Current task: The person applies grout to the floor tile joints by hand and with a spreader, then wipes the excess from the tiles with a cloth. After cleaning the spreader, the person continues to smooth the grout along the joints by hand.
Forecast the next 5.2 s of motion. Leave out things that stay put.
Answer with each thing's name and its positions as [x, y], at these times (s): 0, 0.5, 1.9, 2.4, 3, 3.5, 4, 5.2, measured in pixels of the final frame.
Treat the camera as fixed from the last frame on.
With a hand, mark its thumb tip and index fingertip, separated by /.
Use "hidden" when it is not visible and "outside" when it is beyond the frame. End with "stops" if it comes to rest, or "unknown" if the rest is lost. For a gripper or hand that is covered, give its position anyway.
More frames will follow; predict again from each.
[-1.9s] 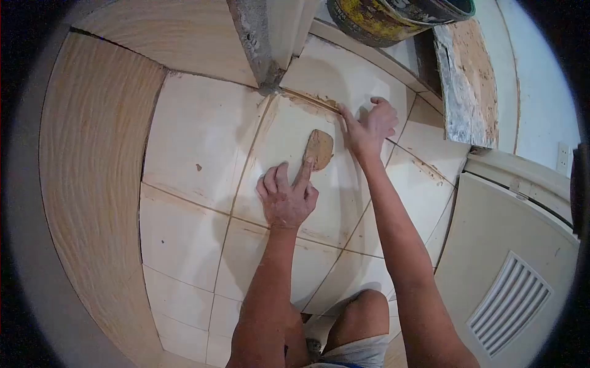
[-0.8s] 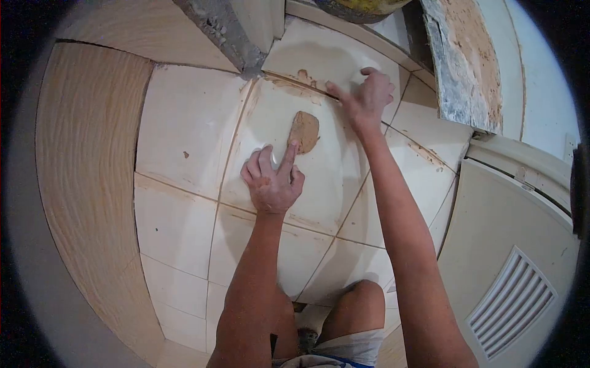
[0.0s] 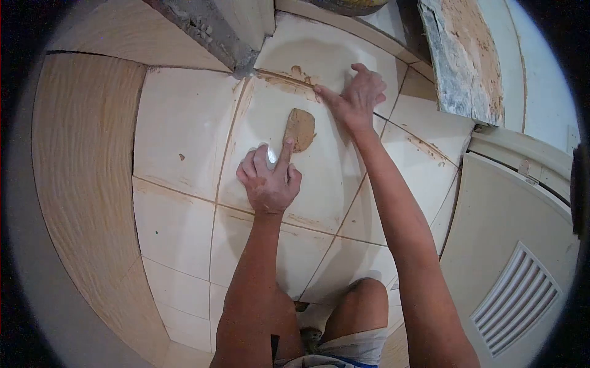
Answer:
right hand: [318, 91]/[354, 66] [297, 88]/[335, 60] [493, 55]/[509, 72] [333, 106]/[361, 87] [336, 102]/[362, 85] [339, 106]/[363, 94] [333, 97]/[373, 85] [314, 91]/[342, 71]

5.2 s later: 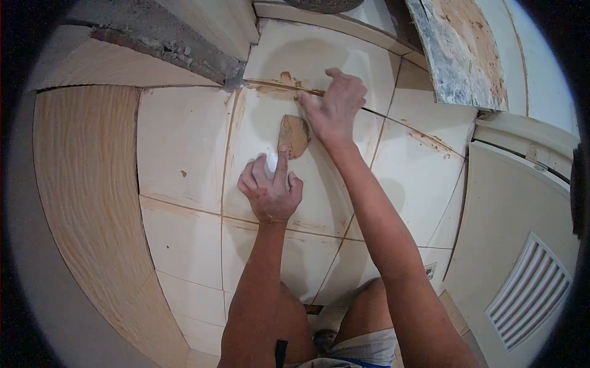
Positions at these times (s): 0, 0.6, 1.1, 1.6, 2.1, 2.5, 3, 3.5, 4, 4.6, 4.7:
right hand: [305, 96]/[331, 72] [299, 95]/[325, 67] [325, 109]/[355, 86] [328, 94]/[361, 81] [326, 102]/[350, 84] [322, 102]/[341, 80] [332, 106]/[373, 88] [341, 102]/[376, 81] [333, 103]/[362, 84] [334, 100]/[367, 88] [332, 100]/[366, 86]

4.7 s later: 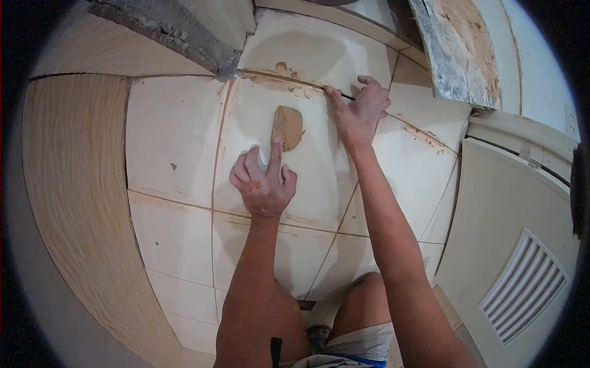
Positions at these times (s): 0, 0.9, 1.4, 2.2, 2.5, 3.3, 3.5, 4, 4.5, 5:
right hand: [328, 92]/[363, 79] [328, 95]/[373, 76] [324, 92]/[371, 59] [434, 123]/[360, 85] [416, 117]/[356, 78] [322, 88]/[375, 48] [322, 90]/[366, 45] [307, 89]/[362, 52] [342, 119]/[382, 91] [478, 27]/[493, 47]

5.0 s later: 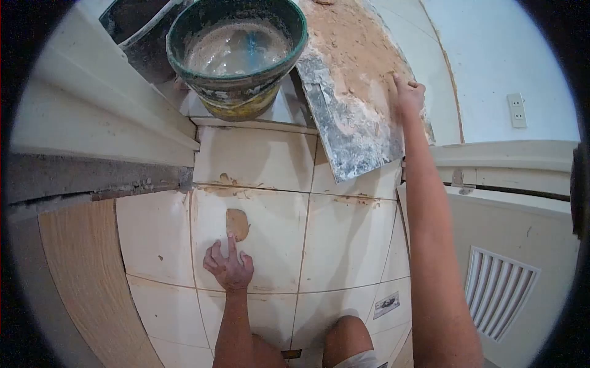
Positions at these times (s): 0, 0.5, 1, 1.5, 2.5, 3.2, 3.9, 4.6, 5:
right hand: [391, 76]/[412, 87] [385, 67]/[414, 76] [287, 204]/[306, 182] [261, 190]/[281, 168] [264, 195]/[286, 174] [267, 189]/[291, 166] [251, 195]/[277, 173] [267, 189]/[297, 173] [266, 189]/[299, 164]

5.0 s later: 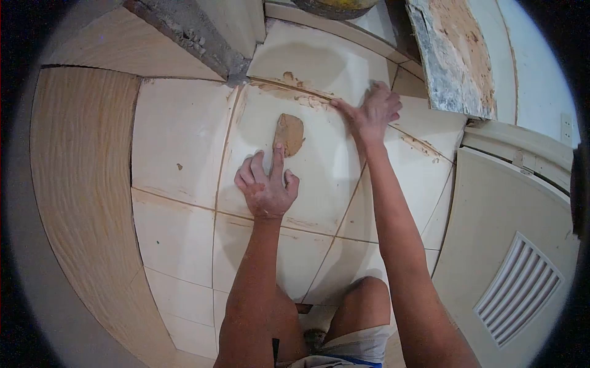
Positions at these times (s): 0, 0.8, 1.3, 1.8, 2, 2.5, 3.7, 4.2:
right hand: [335, 103]/[377, 85] [326, 103]/[371, 83] [333, 101]/[373, 94] [331, 103]/[358, 77] [349, 104]/[383, 87] [313, 98]/[348, 70] [337, 90]/[373, 81] [346, 108]/[380, 91]

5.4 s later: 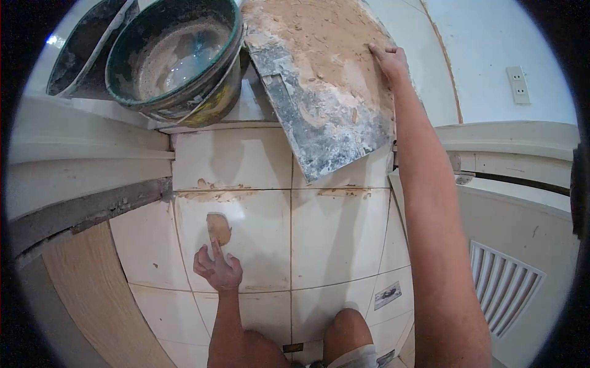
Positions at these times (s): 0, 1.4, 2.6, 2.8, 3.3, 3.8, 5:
right hand: [367, 46]/[387, 52] [251, 196]/[266, 176] [264, 194]/[284, 174] [270, 197]/[276, 185] [251, 202]/[258, 186] [257, 193]/[282, 161] [257, 188]/[275, 169]

